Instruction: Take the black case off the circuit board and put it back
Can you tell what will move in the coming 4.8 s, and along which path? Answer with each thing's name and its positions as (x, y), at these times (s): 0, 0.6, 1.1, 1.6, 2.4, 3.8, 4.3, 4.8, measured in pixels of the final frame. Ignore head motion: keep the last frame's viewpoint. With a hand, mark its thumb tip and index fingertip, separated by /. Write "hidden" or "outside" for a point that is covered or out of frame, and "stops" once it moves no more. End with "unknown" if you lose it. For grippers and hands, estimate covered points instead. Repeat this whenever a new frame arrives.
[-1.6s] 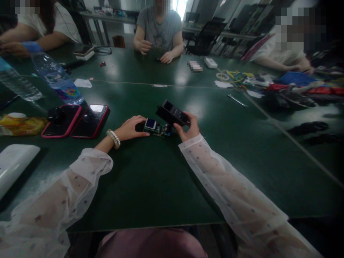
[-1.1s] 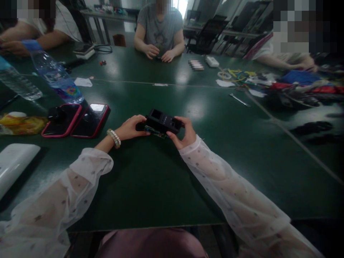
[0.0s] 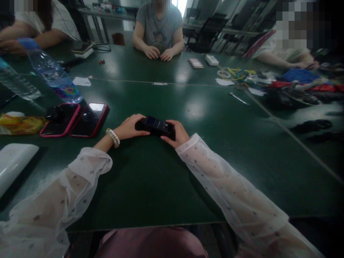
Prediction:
black plastic case: (159, 127) (159, 127) (172, 114) (176, 117) (176, 117) (159, 127) (160, 127) (181, 109)
right hand: (162, 137)/(165, 122) (162, 137)/(165, 122) (173, 126)/(184, 111) (176, 124)/(185, 113) (176, 125)/(183, 114) (163, 137)/(164, 122) (164, 137)/(167, 123) (182, 118)/(190, 110)

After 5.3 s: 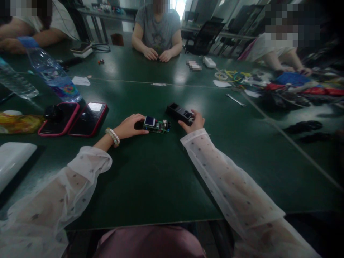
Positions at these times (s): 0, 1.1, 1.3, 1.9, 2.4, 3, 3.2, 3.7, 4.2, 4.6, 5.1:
black plastic case: (180, 115) (161, 120) (160, 122) (159, 125) (159, 125) (159, 125) (159, 125) (158, 126) (159, 126) (161, 123) (178, 110)
left hand: (149, 133)/(148, 123) (148, 133)/(148, 122) (148, 134)/(148, 118) (149, 133)/(146, 121) (149, 134)/(147, 122) (149, 134)/(148, 121) (147, 130)/(149, 113) (123, 100)/(135, 102) (134, 108)/(140, 107) (135, 108)/(141, 107) (137, 109)/(143, 108)
right hand: (179, 122)/(189, 109) (167, 130)/(171, 114) (166, 131)/(168, 117) (165, 134)/(165, 119) (165, 134)/(166, 120) (164, 135)/(166, 121) (164, 136)/(166, 120) (164, 135)/(166, 121) (165, 135)/(168, 120) (166, 132)/(171, 120) (179, 120)/(189, 110)

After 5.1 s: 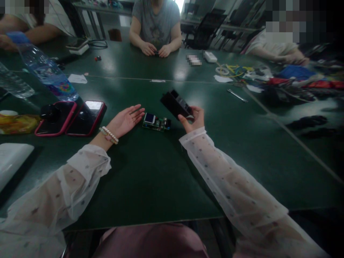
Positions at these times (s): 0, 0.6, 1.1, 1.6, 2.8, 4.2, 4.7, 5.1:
black plastic case: (177, 107) (175, 113) (174, 110) (174, 110) (161, 117) (168, 108) (179, 112) (178, 112)
right hand: (178, 117)/(188, 107) (177, 121)/(185, 109) (165, 130)/(170, 115) (165, 128)/(166, 117) (168, 127)/(172, 112) (172, 122)/(180, 108) (181, 120)/(189, 109) (179, 121)/(187, 108)

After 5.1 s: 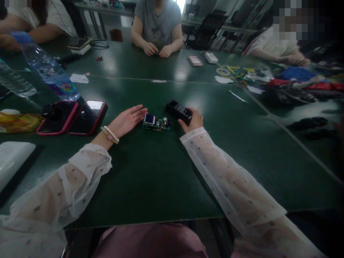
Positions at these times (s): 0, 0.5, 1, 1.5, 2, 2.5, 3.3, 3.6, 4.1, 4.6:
black plastic case: (178, 112) (177, 111) (177, 112) (177, 112) (177, 112) (177, 113) (177, 113) (176, 113) (173, 108) (160, 119)
right hand: (180, 121)/(188, 108) (181, 122)/(187, 109) (181, 122)/(186, 109) (181, 122)/(186, 109) (179, 123)/(185, 110) (179, 123)/(185, 110) (179, 123)/(185, 110) (177, 123)/(184, 110) (176, 121)/(185, 106) (167, 130)/(171, 113)

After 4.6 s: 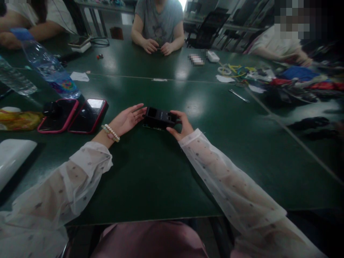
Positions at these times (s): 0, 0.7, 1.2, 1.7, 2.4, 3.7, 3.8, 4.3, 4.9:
black plastic case: (161, 118) (160, 122) (160, 121) (160, 122) (160, 122) (163, 118) (164, 113) (178, 110) (175, 112)
right hand: (168, 129)/(171, 112) (166, 132)/(166, 117) (165, 132)/(167, 116) (165, 132)/(166, 116) (165, 132)/(167, 116) (167, 129)/(171, 113) (170, 125)/(176, 110) (179, 119)/(187, 107) (177, 122)/(183, 108)

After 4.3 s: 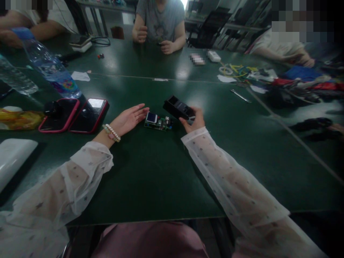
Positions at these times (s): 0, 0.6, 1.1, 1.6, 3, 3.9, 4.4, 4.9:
black plastic case: (179, 110) (176, 112) (173, 108) (161, 122) stops
left hand: (140, 107)/(144, 103) (140, 107)/(145, 103) (140, 107)/(145, 103) (140, 107)/(145, 104) (145, 112)/(146, 105) (147, 112)/(148, 106) (146, 110)/(148, 106) (145, 109)/(148, 106)
right hand: (180, 119)/(188, 107) (178, 122)/(184, 109) (177, 120)/(184, 104) (166, 131)/(167, 116) stops

